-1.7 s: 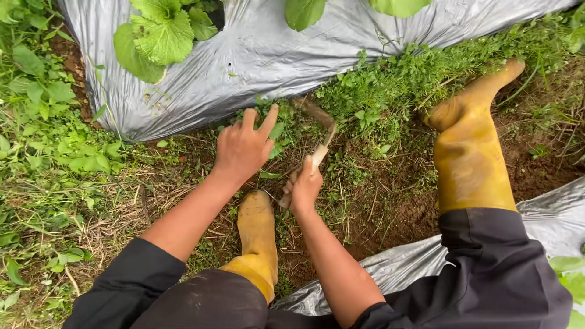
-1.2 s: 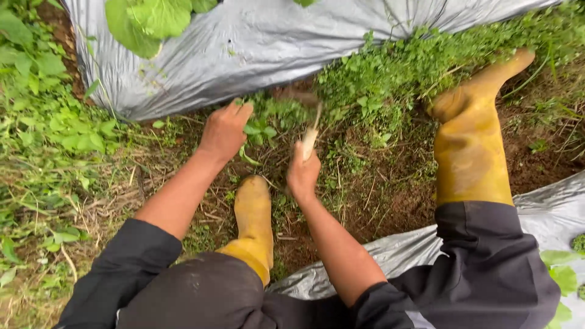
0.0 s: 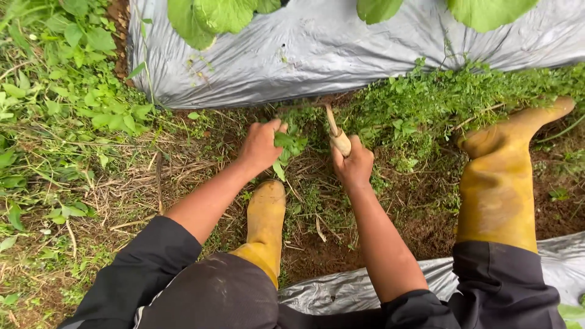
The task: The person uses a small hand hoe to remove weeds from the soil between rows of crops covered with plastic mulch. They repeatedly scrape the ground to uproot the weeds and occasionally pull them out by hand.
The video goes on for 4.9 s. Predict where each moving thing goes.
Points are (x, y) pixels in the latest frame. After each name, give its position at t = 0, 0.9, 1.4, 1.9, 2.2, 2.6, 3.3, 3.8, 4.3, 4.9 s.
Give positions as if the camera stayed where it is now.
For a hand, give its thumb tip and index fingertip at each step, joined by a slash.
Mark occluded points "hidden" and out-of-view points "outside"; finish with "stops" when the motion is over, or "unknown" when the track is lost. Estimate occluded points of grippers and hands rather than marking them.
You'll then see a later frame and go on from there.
small hand hoe with wooden handle: (336, 134) (360, 150) (354, 141) (345, 140) (350, 154) (348, 166) (302, 134) (270, 137) (243, 146) (297, 164)
broad-leaved weed tuft: (288, 144) (285, 160) (280, 169) (274, 180) (273, 180) (253, 174) stops
left hand: (282, 142)/(282, 134) (283, 159)/(280, 138) (278, 160)/(279, 144) (267, 179)/(268, 166) (269, 178)/(264, 172) (259, 135)/(249, 145) (248, 153)/(248, 154) (199, 123)/(198, 132) (199, 150)/(199, 157) (208, 127)/(187, 137)
right hand: (330, 145)/(343, 147) (350, 160)/(360, 167) (341, 149)/(346, 159) (337, 155)/(348, 159) (338, 166)/(348, 172) (338, 180)/(350, 186) (298, 155)/(311, 158) (269, 154)/(278, 156) (252, 165)/(263, 160) (296, 180)/(308, 185)

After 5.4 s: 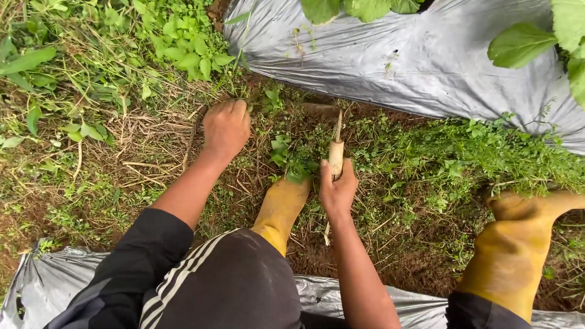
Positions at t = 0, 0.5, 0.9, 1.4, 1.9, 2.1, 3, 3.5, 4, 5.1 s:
small hand hoe with wooden handle: (336, 145) (467, 219) (455, 197) (439, 172) (399, 183) (402, 205) (401, 199) (377, 204) (360, 205) (405, 181)
left hand: (246, 107)/(246, 110) (254, 126)/(243, 129) (250, 128)/(239, 131) (251, 128)/(239, 130) (249, 131)/(236, 133) (247, 132)/(235, 133) (249, 133)/(237, 133) stops
right hand: (325, 161)/(330, 170) (451, 213)/(436, 210) (442, 194)/(429, 190) (425, 169)/(412, 164) (386, 180)/(372, 178) (389, 200)/(377, 199) (387, 200)/(378, 201) (362, 210)/(358, 213) (344, 211)/(345, 215) (383, 179)/(380, 179)

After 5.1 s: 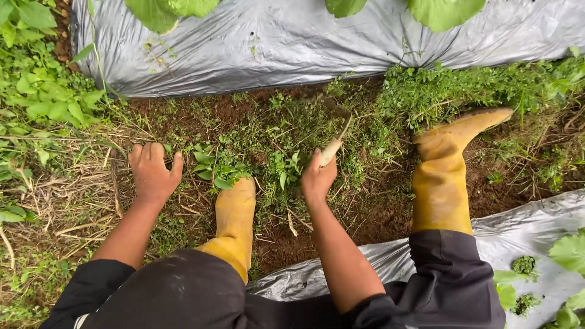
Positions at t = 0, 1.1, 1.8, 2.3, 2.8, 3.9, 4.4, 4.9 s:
small hand hoe with wooden handle: (335, 145) (331, 137) (313, 139) (305, 126) (289, 126) (305, 117) (299, 132) (243, 119)
right hand: (315, 151)/(314, 152) (315, 152)/(325, 158) (304, 152)/(306, 156) (296, 139)/(305, 142) (289, 145)/(295, 146) (300, 129)/(305, 132) (293, 140)/(301, 144) (255, 127)/(259, 131)

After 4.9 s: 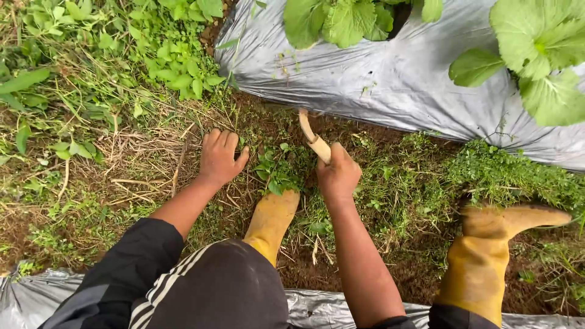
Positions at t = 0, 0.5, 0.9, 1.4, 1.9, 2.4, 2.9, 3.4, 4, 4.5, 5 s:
small hand hoe with wooden handle: (316, 143) (323, 143) (344, 204) (372, 238) (410, 261) (444, 288) (442, 288) (443, 253) (465, 202) (466, 198) (429, 193)
right hand: (324, 153)/(327, 158) (316, 155)/(321, 158) (337, 227)/(346, 219) (353, 264)/(357, 257) (382, 275)/(382, 268) (413, 288)/(410, 280) (423, 290)/(414, 278) (435, 253)/(420, 251) (453, 200)/(443, 202) (450, 193)/(442, 187) (426, 187)/(414, 180)

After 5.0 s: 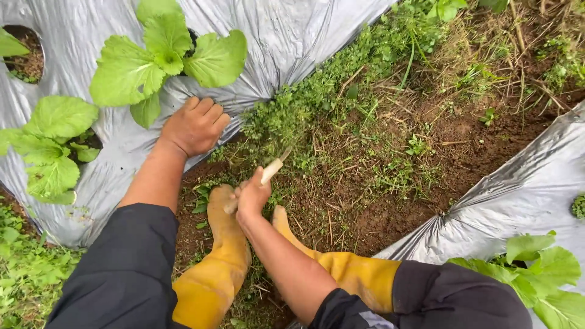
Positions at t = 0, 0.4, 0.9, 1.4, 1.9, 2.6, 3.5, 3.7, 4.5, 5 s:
small hand hoe with wooden handle: (275, 165) (278, 161) (289, 164) (302, 160) (295, 148) (305, 159) (313, 178) (343, 148) (260, 168) (262, 166)
right hand: (262, 167)/(256, 170) (266, 165)/(254, 174) (279, 161)/(269, 172) (287, 163)/(280, 172) (287, 154)/(278, 164) (291, 159)/(279, 169) (300, 191)/(300, 196) (323, 164)/(322, 167) (256, 187)/(260, 191) (276, 181)/(281, 180)

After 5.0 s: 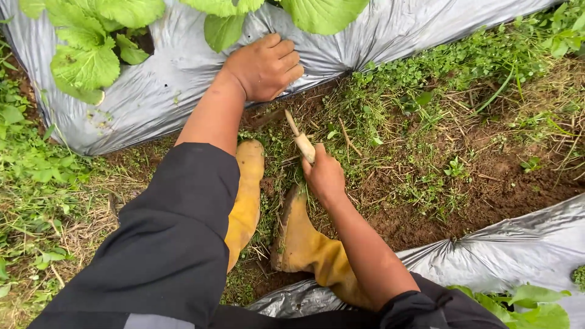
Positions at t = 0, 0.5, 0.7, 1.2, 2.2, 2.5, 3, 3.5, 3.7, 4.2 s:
small hand hoe with wooden handle: (301, 140) (299, 151) (335, 133) (324, 132) (349, 146) (397, 147) (406, 160) (378, 212) (410, 242) (437, 192)
left hand: (293, 74)/(288, 73) (293, 74)/(287, 73) (297, 75)/(289, 73) (296, 73)/(287, 74) (293, 80)/(288, 74) (288, 81)/(283, 76) (286, 84)/(280, 81) (349, 177)/(335, 156) (357, 225)/(343, 205) (381, 213)/(350, 172)
right hand: (310, 161)/(314, 161) (306, 166)/(307, 168) (319, 151)/(320, 153) (313, 150)/(316, 146) (341, 162)/(343, 163) (383, 155)/(373, 160) (390, 163)/(381, 165) (381, 234)/(392, 227) (413, 264)/(422, 252) (423, 218)/(423, 212)

